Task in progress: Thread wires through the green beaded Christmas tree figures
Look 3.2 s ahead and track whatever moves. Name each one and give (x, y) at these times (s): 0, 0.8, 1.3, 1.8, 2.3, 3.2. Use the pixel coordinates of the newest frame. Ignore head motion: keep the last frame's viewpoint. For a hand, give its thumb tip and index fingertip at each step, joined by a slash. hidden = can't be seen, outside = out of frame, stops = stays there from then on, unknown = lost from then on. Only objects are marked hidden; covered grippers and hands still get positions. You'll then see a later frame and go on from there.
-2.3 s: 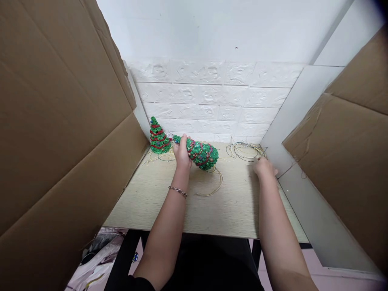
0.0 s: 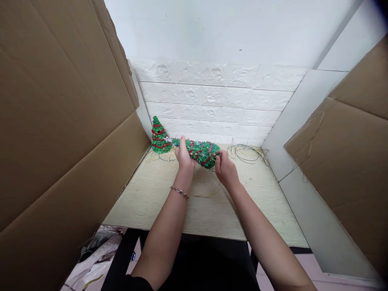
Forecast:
thin pale wire: (218, 156) (214, 157) (215, 158) (217, 158) (215, 158) (218, 168)
right hand: (217, 157)/(214, 153) (214, 158)/(213, 157) (214, 157)/(215, 156) (215, 157)/(217, 159) (214, 157)/(215, 161) (212, 160)/(211, 163)

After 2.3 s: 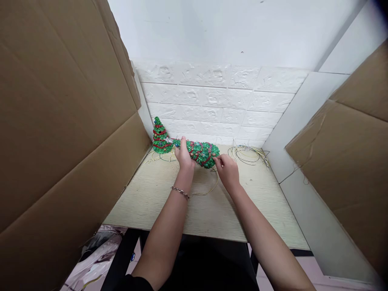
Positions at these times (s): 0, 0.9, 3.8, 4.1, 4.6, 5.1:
green beaded Christmas tree with star tip: (201, 153) (204, 154) (200, 151) (202, 152) (199, 154) (204, 165)
thin pale wire: (216, 158) (218, 169) hidden hidden (216, 166) hidden
left hand: (183, 137)/(185, 141) (185, 137)/(189, 141) (178, 136)/(184, 138) (180, 135)/(184, 139) (174, 136)/(182, 139) (184, 135)/(195, 137)

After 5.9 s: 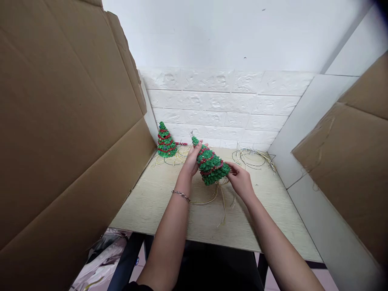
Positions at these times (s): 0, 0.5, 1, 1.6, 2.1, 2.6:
green beaded Christmas tree with star tip: (210, 164) (204, 164) (197, 159) (206, 163) (207, 161) (209, 161)
thin pale wire: hidden (242, 166) (237, 172) (241, 187) (240, 184) (239, 183)
left hand: (201, 141)/(203, 141) (192, 143)/(196, 142) (181, 141)/(188, 141) (194, 142)/(200, 142) (196, 142)/(200, 142) (200, 141)/(201, 143)
right hand: (226, 172)/(222, 163) (242, 159)/(240, 159) (239, 170)/(235, 168) (232, 175)/(233, 177) stops

